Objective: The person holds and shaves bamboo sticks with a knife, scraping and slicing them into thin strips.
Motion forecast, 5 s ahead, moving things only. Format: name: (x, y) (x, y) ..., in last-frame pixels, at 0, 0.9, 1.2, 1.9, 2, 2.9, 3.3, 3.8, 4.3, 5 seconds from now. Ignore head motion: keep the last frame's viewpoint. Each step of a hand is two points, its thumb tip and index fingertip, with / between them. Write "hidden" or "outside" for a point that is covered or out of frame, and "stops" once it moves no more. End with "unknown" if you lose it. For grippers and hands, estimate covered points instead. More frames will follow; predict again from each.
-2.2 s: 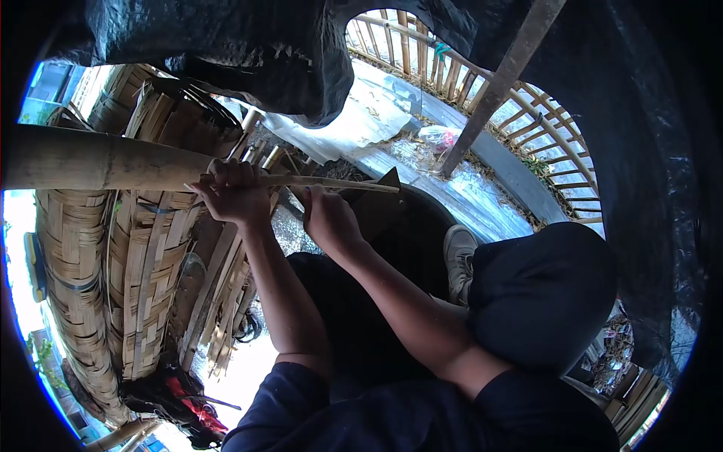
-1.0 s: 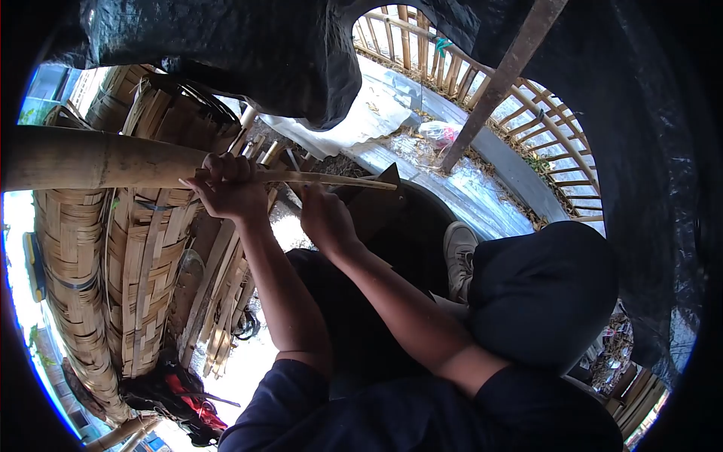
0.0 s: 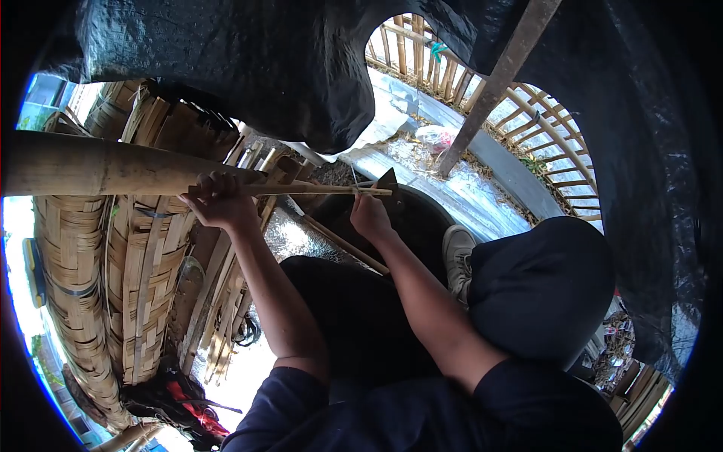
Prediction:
small knife with blue handle: (357, 190) (294, 197) (355, 191) (390, 196) (391, 197) (391, 196) (389, 196) (390, 196) (297, 185) (338, 193)
left hand: (177, 197)/(208, 189) (179, 187)/(210, 189) (179, 190)/(212, 187) (179, 186)/(213, 187) (179, 185)/(212, 184) (191, 183)/(215, 179) (194, 184)/(215, 181) (193, 184)/(215, 181) (187, 186)/(213, 178) (185, 191)/(210, 188)
right hand: (357, 197)/(359, 200) (297, 195)/(300, 191) (356, 194)/(358, 200) (389, 197)/(386, 211) (389, 196)/(387, 211) (388, 197)/(385, 210) (387, 197)/(382, 214) (387, 199)/(381, 213) (302, 198)/(307, 198) (335, 201)/(344, 209)

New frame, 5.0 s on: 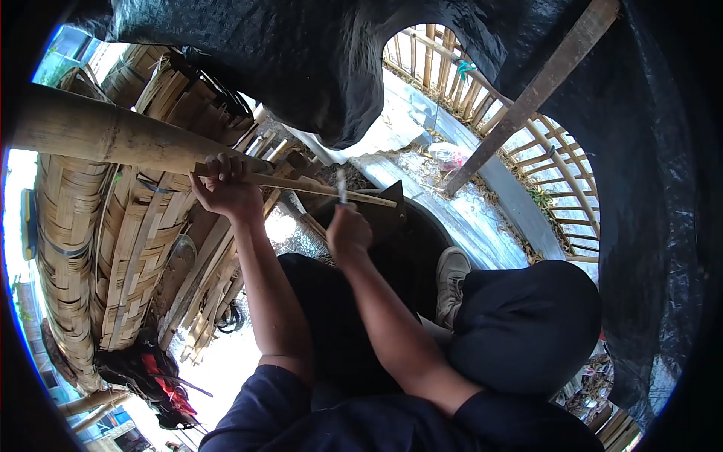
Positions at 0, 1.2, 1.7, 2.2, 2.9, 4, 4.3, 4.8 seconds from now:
thin bamboo stick: (296, 185) (296, 182) (296, 181) (297, 182) (293, 172) (274, 193) (282, 177) (283, 184)
small knife with blue handle: (343, 198) (309, 188) (355, 194) (358, 198) (396, 207) (361, 181) (362, 182) (366, 186)
left hand: (190, 172)/(216, 173) (191, 166)/(219, 164) (191, 162)/(218, 162) (194, 163)/(217, 165) (204, 144)/(242, 149) (192, 188)/(216, 178) (211, 159)/(231, 154) (193, 158)/(233, 153)
right hand: (339, 205)/(347, 214) (310, 201)/(318, 199) (352, 202)/(357, 212) (356, 202)/(359, 211) (392, 207)/(388, 221) (364, 182)/(363, 201) (368, 181)/(364, 204) (372, 189)/(366, 209)

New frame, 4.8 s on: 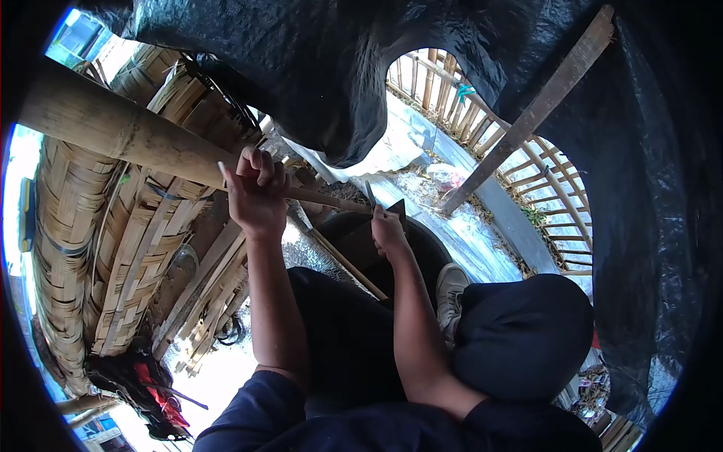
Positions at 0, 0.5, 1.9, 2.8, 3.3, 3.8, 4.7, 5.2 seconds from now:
thin bamboo stick: (307, 195) (286, 209) (316, 258) (295, 216) (308, 211) (333, 196) (322, 182) (321, 187)
small knife with blue handle: (373, 203) (366, 209) (368, 230) (375, 235) (376, 232) (394, 219) (367, 214) (375, 225)
left hand: (220, 164)/(259, 163) (217, 169)/(263, 183) (263, 217)/(310, 232) (206, 175)/(246, 193) (209, 182)/(252, 185) (300, 148)/(311, 173) (305, 137)/(302, 168) (295, 139)/(293, 169)
right hand: (379, 206)/(372, 226) (374, 206)/(368, 225) (371, 250)/(375, 251) (377, 239)/(379, 245) (378, 236)/(379, 241) (400, 228)/(398, 230) (370, 228)/(372, 230) (373, 234)/(375, 235)

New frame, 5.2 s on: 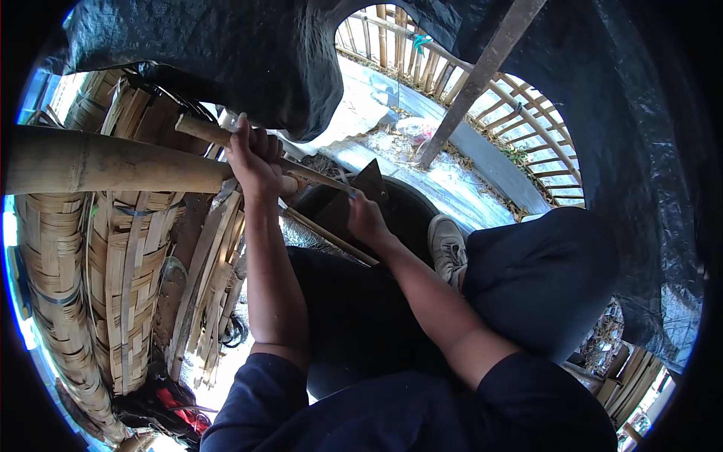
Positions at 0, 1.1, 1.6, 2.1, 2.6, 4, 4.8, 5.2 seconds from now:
thin bamboo stick: (279, 162) (279, 160) (261, 148) (275, 156) (276, 148) (272, 165) (293, 176) (401, 131)
small knife with blue handle: (349, 190) (349, 187) (374, 207) (375, 207) (376, 209) (372, 169) (390, 141) (467, 111)
left hand: (241, 119)/(246, 150) (252, 114)/(252, 145) (213, 131)/(244, 123) (215, 127)/(233, 114) (230, 119)/(251, 108) (208, 160)/(257, 139) (160, 224)/(230, 222) (281, 183)/(315, 164)
right hand: (349, 200)/(351, 200) (352, 199)/(353, 202) (374, 212)/(377, 217) (376, 213)/(377, 217) (376, 212)/(377, 218) (376, 169)/(380, 185) (387, 134)/(362, 149) (445, 105)/(431, 121)

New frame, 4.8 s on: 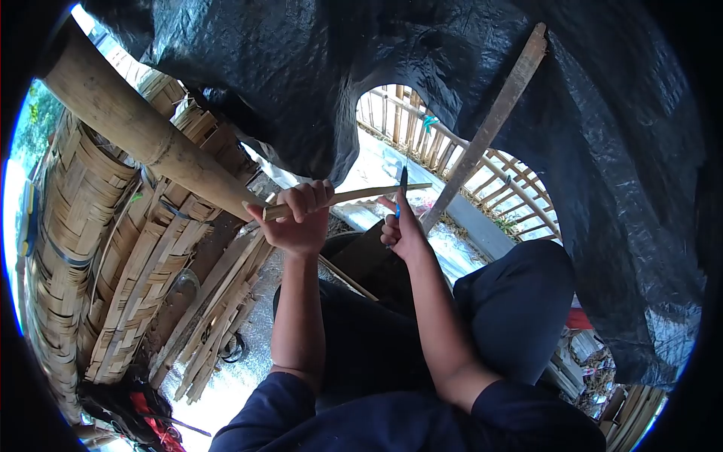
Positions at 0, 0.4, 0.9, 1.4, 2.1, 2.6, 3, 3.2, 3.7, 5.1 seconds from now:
thin bamboo stick: (348, 197) (411, 185) (440, 164) (387, 186) (361, 194) (346, 198) (358, 201) (350, 200) (344, 214) (346, 212)
small knife with blue handle: (401, 197) (455, 173) (448, 166) (386, 197) (373, 221) (402, 199) (373, 198) (367, 201) (383, 207) (390, 204)
left hand: (244, 207)/(299, 219) (334, 203)/(357, 196) (329, 196)/(324, 154) (366, 173)/(353, 150) (372, 176)/(350, 147) (333, 171)/(330, 145) (332, 177)/(337, 134) (323, 180)/(337, 131) (335, 167)/(332, 148) (340, 178)/(364, 175)
right hand: (400, 190)/(379, 201) (440, 169)/(431, 180) (421, 168)/(427, 186) (367, 203)/(379, 209) (358, 224)/(374, 223) (383, 212)/(385, 209) (358, 207)/(355, 211) (352, 206)/(352, 211) (364, 209)/(372, 222) (391, 202)/(388, 221)

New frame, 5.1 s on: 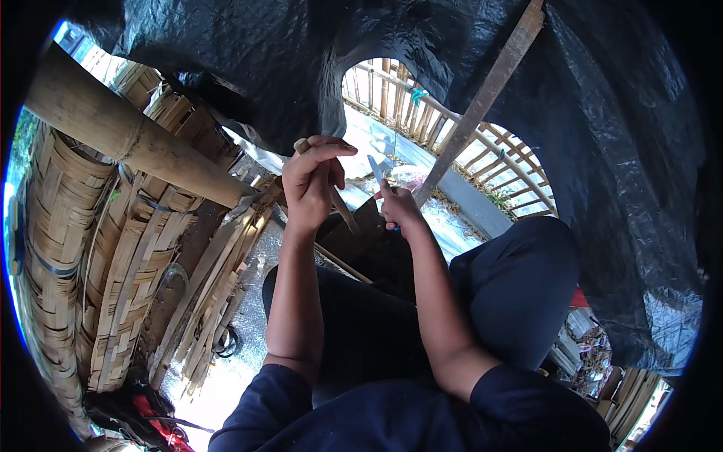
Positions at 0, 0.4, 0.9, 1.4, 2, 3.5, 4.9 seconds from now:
thin bamboo stick: (332, 193) (321, 189) (308, 194) (289, 195) (298, 200) (302, 191) (298, 190)
small knife with blue handle: (381, 181) (362, 199) (342, 207) (338, 218) (347, 223) (349, 227) (344, 217)
left hand: (324, 156)/(350, 151) (321, 160)/(333, 138) (302, 161)/(304, 127) (274, 160)/(272, 128) (282, 155)/(277, 125) (267, 149)/(309, 149) (255, 156)/(282, 169)
right hand: (382, 179)/(379, 199) (366, 195)/(360, 207) (343, 206)/(343, 220) (338, 222)/(341, 222) (347, 229)/(352, 232) stops

